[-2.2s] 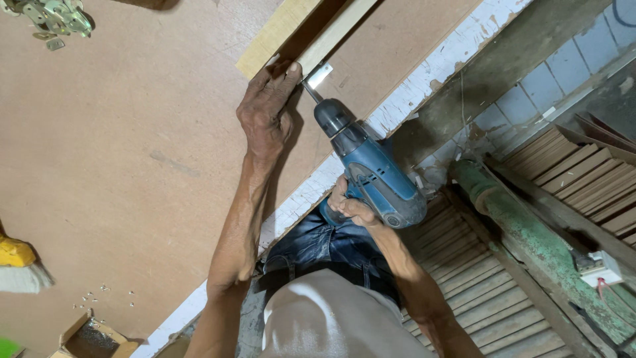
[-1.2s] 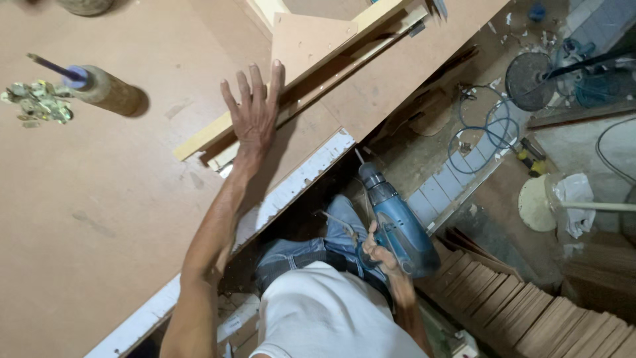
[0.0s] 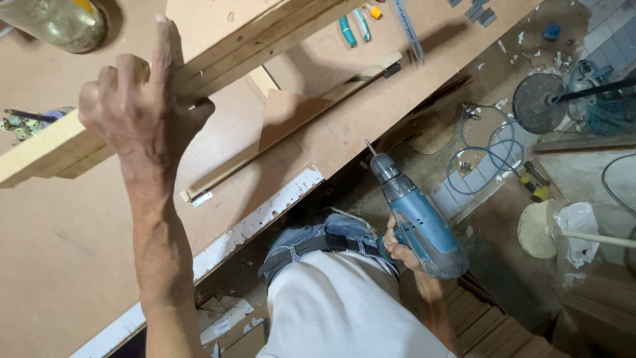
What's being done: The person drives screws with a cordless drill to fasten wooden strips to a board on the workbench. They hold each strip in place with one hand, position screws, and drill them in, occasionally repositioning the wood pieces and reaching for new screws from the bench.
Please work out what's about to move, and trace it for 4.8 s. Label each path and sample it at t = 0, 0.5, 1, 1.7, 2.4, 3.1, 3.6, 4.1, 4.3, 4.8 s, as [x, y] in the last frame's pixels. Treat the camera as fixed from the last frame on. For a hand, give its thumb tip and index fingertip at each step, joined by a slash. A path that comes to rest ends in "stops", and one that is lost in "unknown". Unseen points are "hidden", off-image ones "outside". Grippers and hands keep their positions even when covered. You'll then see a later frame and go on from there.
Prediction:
blue cordless drill: [417, 221] [395, 225] [416, 247] [434, 266] [431, 249] [423, 222] [441, 220] [518, 200] [531, 201] [544, 209]
stack of T-shaped wooden frames: [224, 30] outside outside [243, 44] [268, 109] [268, 104] [267, 99] stops
small silver hinge: hidden hidden hidden hidden hidden hidden [514, 4] [514, 4] [514, 4] [471, 27]
left hand: [180, 90]/[157, 29] [185, 107]/[151, 29] [157, 91]/[135, 22] [198, 117]/[171, 52] [229, 144]/[224, 118] [255, 137]/[234, 109] [430, 301]/[450, 280] [577, 187]/[587, 187] [510, 32]/[507, 29] [465, 35]/[464, 23]
right hand: [387, 246]/[391, 220] [369, 251]/[372, 231] [419, 262]/[403, 259] [422, 257]/[396, 248] [418, 263]/[391, 242] [385, 250]/[384, 221] [406, 246]/[408, 217] [485, 219]/[486, 196] [503, 212]/[496, 193] [504, 219]/[509, 202]

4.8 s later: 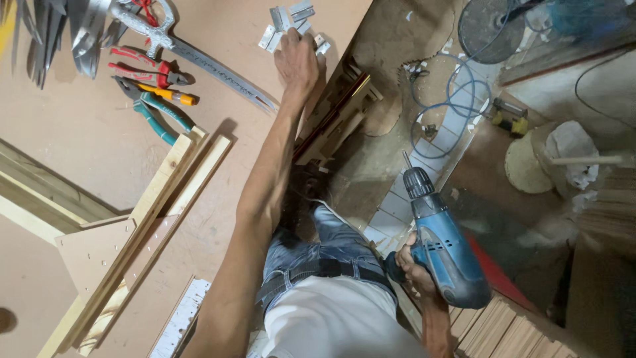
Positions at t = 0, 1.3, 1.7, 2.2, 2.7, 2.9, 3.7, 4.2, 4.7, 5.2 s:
blue cordless drill: [443, 242] [412, 202] [401, 204] [404, 212] [400, 207] [394, 211] [252, 237] [195, 274] [217, 311] [239, 339]
small silver hinge: [320, 45] hidden [241, 139] [235, 148] [238, 143] [235, 150] [230, 155] stops
left hand: [318, 54]/[311, 43] [262, 165]/[257, 155] [238, 163]/[233, 137] [236, 146]/[219, 142] [241, 141]/[223, 141] [249, 158]/[224, 150] outside unknown
right hand: [403, 267]/[410, 239] [386, 238]/[380, 208] [376, 242]/[370, 213] [380, 249]/[375, 220] [380, 249]/[372, 218] [376, 251]/[365, 222] [269, 272]/[250, 256] [214, 299]/[206, 283] [226, 332]/[219, 312] [241, 351]/[232, 342]

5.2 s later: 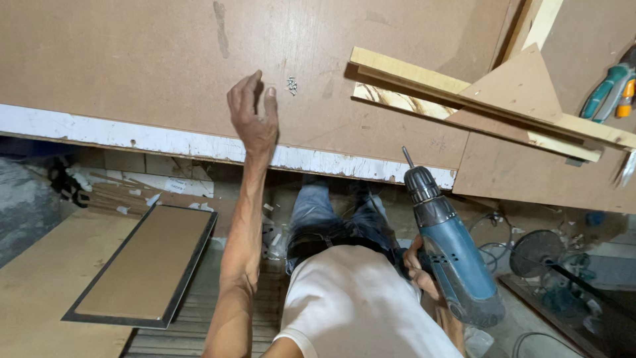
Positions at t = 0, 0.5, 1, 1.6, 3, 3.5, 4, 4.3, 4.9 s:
blue cordless drill: [452, 251] [458, 252] [449, 271] [497, 296] [526, 298] [507, 288] [509, 277] [509, 252] [486, 227]
small silver hinge: [574, 162] [574, 162] [574, 162] [574, 162] [547, 154] [555, 156] [535, 147] [541, 150] [550, 154]
small silver screw: hidden hidden hidden [511, 187] [549, 201] [531, 202] [533, 194] [535, 172] [521, 145]
left hand: [279, 92]/[270, 73] [284, 89]/[278, 88] [377, 131]/[379, 130] [513, 181]/[513, 184] [508, 131]/[547, 139] [518, 143]/[549, 147] [502, 136]/[541, 135] [503, 141]/[540, 136] [516, 137]/[548, 135]
right hand: [437, 256]/[416, 236] [448, 262]/[424, 247] [454, 279]/[433, 278] [497, 298]/[471, 279] [523, 294]/[518, 285] [497, 294]/[491, 271] [508, 279]/[503, 263] [507, 254]/[506, 244] [483, 237]/[470, 212]

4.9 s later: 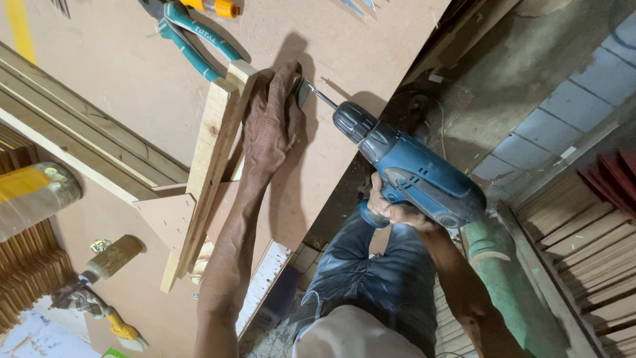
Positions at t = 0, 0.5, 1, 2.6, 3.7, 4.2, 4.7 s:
blue cordless drill: [415, 171] [413, 169] [411, 170] [491, 212] [390, 253] [362, 283] [345, 333]
small silver screw: hidden hidden hidden hidden hidden [206, 286] [234, 273]
left hand: [288, 108]/[291, 66] [295, 108]/[294, 66] [294, 115]/[294, 68] [318, 143]/[300, 117] [215, 269]/[212, 271] [210, 287]/[207, 283] [227, 278]/[234, 267]
right hand: [409, 200]/[374, 187] [420, 167]/[375, 183] [421, 168]/[374, 185] [455, 241]/[446, 223] [401, 253]/[372, 258] [372, 286]/[347, 287] [346, 327]/[326, 327]

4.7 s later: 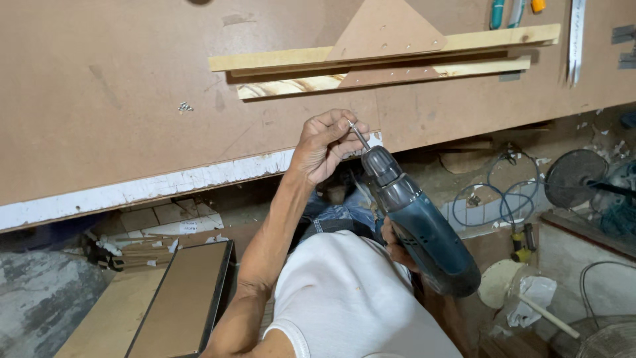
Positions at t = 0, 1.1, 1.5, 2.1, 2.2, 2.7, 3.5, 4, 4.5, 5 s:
blue cordless drill: [422, 227] [446, 219] [475, 175] [448, 172] [449, 172] [458, 170] [445, 173] [454, 170] [507, 219] [510, 246]
small silver hinge: hidden hidden hidden hidden hidden hidden hidden hidden [623, 60] [593, 88]
small silver screw: [351, 123] [461, 121] [470, 87] [455, 80] [455, 80] [460, 78] [434, 83] hidden hidden hidden
left hand: [343, 121]/[351, 119] [459, 118]/[460, 124] [468, 89]/[466, 87] [456, 94]/[452, 79] [456, 93]/[452, 78] [460, 91]/[455, 79] [449, 83]/[474, 59] [443, 93]/[470, 63] [533, 91]/[542, 80] [562, 109]/[572, 89]
right hand: [425, 223]/[389, 220] [441, 223]/[431, 210] [474, 184]/[459, 169] [440, 181]/[420, 167] [446, 179]/[421, 169] [440, 185]/[429, 164] [420, 189]/[420, 173] [431, 182]/[428, 167] [479, 225]/[483, 208] [480, 249]/[488, 232]

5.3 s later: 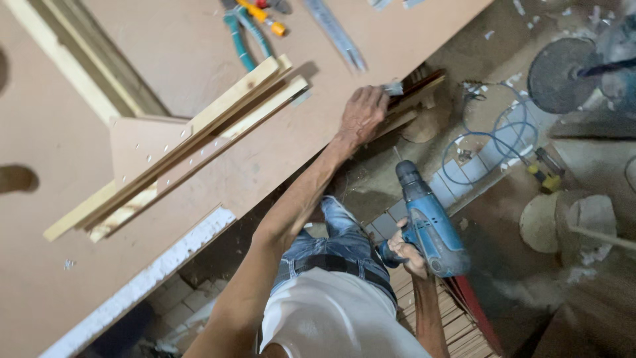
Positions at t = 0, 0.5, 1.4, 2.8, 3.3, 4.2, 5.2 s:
blue cordless drill: [430, 224] [397, 196] [318, 227] [174, 339] [193, 349] [199, 352] [201, 356]
small silver hinge: [393, 88] [162, 233] [115, 235] stops
small silver screw: hidden hidden hidden [100, 268] [123, 276] [128, 279] [127, 288]
left hand: [378, 108]/[383, 93] [175, 222]/[181, 234] [149, 236]/[139, 232] [92, 269]/[99, 263] [117, 276]/[125, 272] [109, 280]/[126, 259] [119, 288]/[130, 281]
right hand: [403, 245]/[403, 223] [375, 230]/[370, 207] [308, 268]/[301, 241] outside/[161, 332] outside/[177, 344] outside outside

